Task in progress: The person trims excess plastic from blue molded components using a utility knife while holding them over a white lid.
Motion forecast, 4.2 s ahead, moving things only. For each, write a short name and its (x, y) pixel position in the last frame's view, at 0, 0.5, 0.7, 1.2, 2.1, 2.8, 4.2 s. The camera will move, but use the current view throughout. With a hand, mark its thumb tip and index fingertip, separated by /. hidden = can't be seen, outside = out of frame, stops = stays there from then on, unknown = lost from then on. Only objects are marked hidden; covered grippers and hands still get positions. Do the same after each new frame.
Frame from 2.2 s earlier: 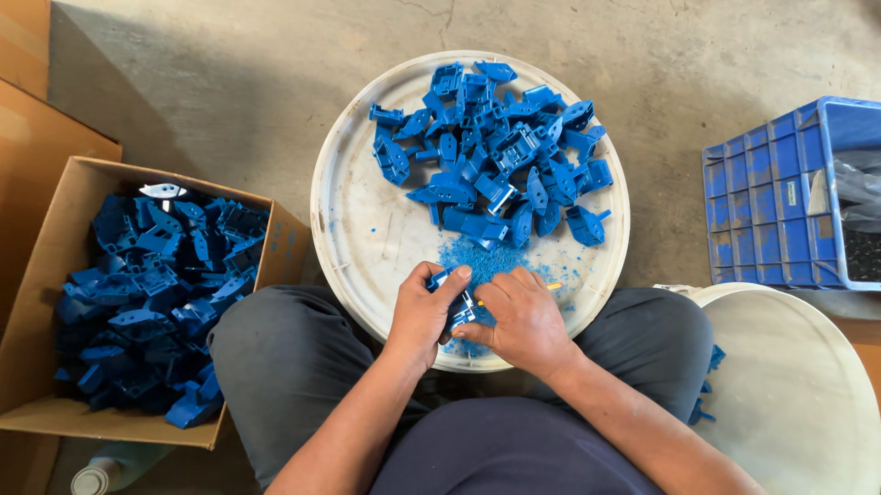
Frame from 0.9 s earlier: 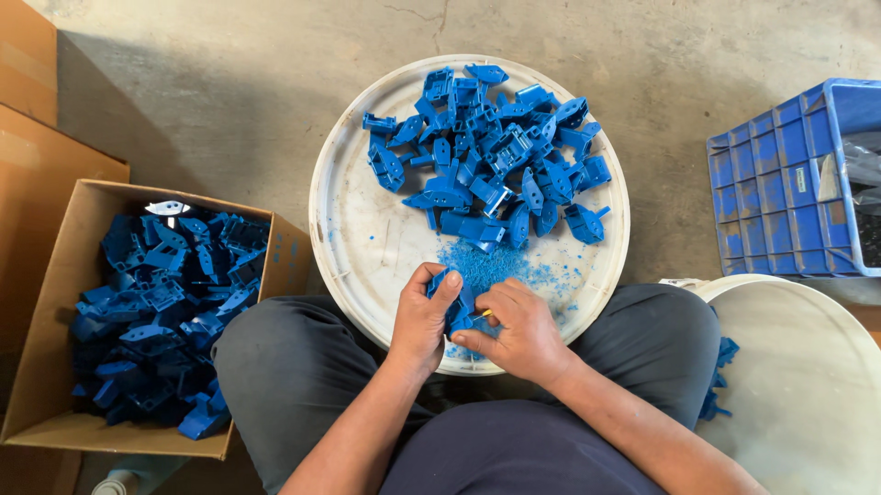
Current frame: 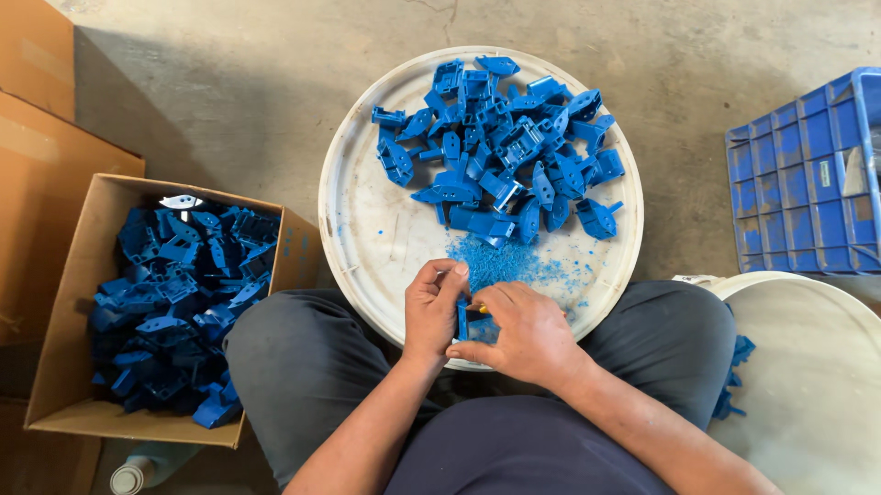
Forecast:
left hand: (464, 269)/(465, 269) (470, 271)/(467, 274) (471, 271)/(467, 273) (469, 271)/(465, 278) (468, 269)/(464, 276) (464, 266)/(462, 275) (454, 271)/(461, 295)
right hand: (451, 356)/(477, 307) (454, 356)/(485, 317) (454, 356)/(486, 319) (451, 356)/(484, 319) (449, 350)/(485, 320) (454, 357)/(488, 327) (464, 329)/(496, 300)

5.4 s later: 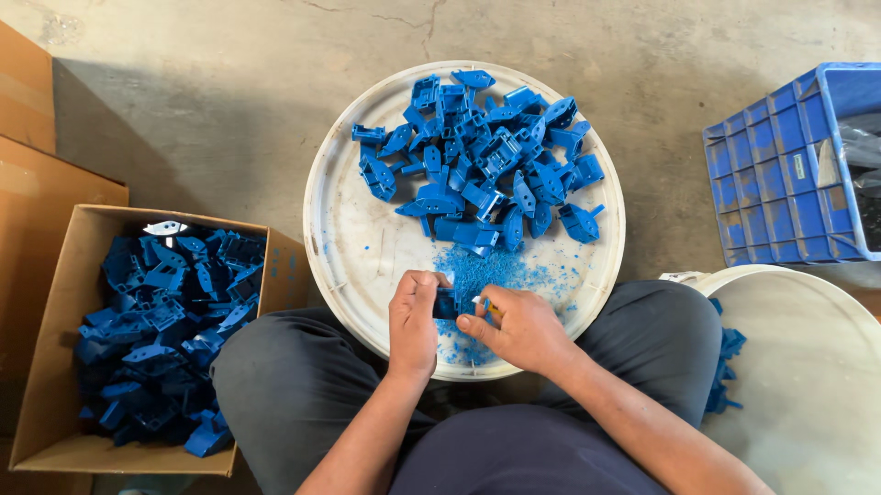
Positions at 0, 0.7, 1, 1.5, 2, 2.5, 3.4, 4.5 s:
blue molded plastic component: (449, 302) (454, 306) (454, 307) (448, 321) (451, 319) (452, 316) stops
yellow utility knife: (496, 311) (497, 315) (501, 314) (493, 322) (497, 320) (503, 317) (513, 291) (501, 314)
left hand: (426, 278)/(439, 288) (450, 298)/(450, 297) (454, 291)/(454, 296) (430, 276)/(444, 301) (438, 276)/(441, 305) (439, 276)/(443, 304) (433, 277)/(455, 284) (455, 280)/(456, 303)
right hand: (460, 325)/(486, 317) (459, 322)/(491, 321) (465, 314)/(492, 321) (472, 318)/(465, 317) (463, 327)/(462, 322) (460, 328)/(461, 318) (502, 300)/(502, 268) (455, 359)/(480, 312)

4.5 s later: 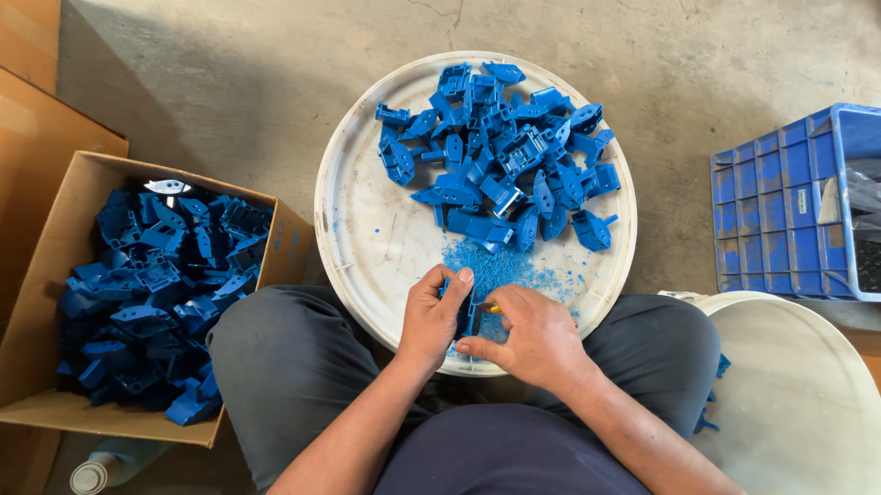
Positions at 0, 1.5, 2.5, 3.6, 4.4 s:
blue molded plastic component: (465, 309) (463, 308) (462, 306) (460, 292) (466, 301)
left hand: (468, 273)/(465, 296) (464, 270)/(460, 295) (461, 265)/(457, 289) (428, 262)/(442, 273) (442, 263)/(454, 276)
right hand: (460, 352)/(488, 308) (455, 346)/(487, 323) (456, 345)/(492, 327) (462, 317)/(495, 321) (495, 284)/(504, 286)

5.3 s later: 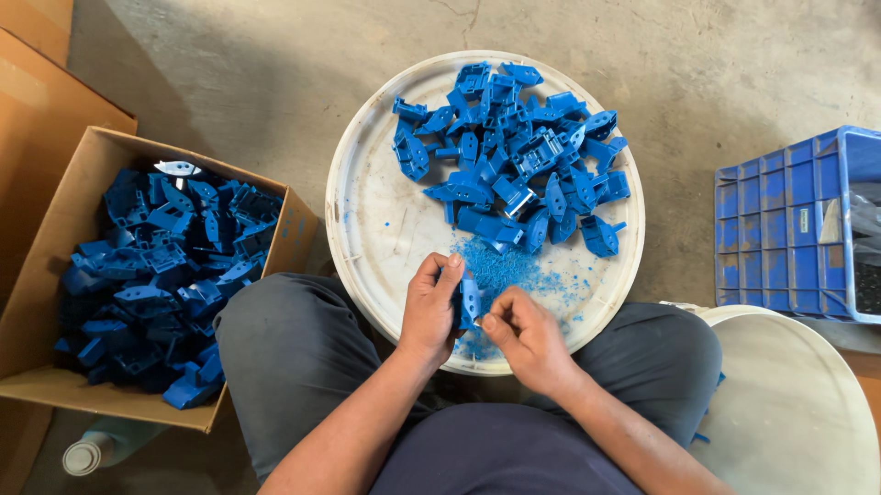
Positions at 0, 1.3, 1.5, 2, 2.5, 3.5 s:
yellow utility knife: (508, 318) (523, 313) (514, 321) (517, 325) (525, 321) (530, 331)
right hand: (485, 317)/(497, 319) (464, 330)/(488, 306) (461, 337)/(491, 321) (467, 343)/(498, 329) (470, 340)/(496, 313) (470, 336)/(508, 339)

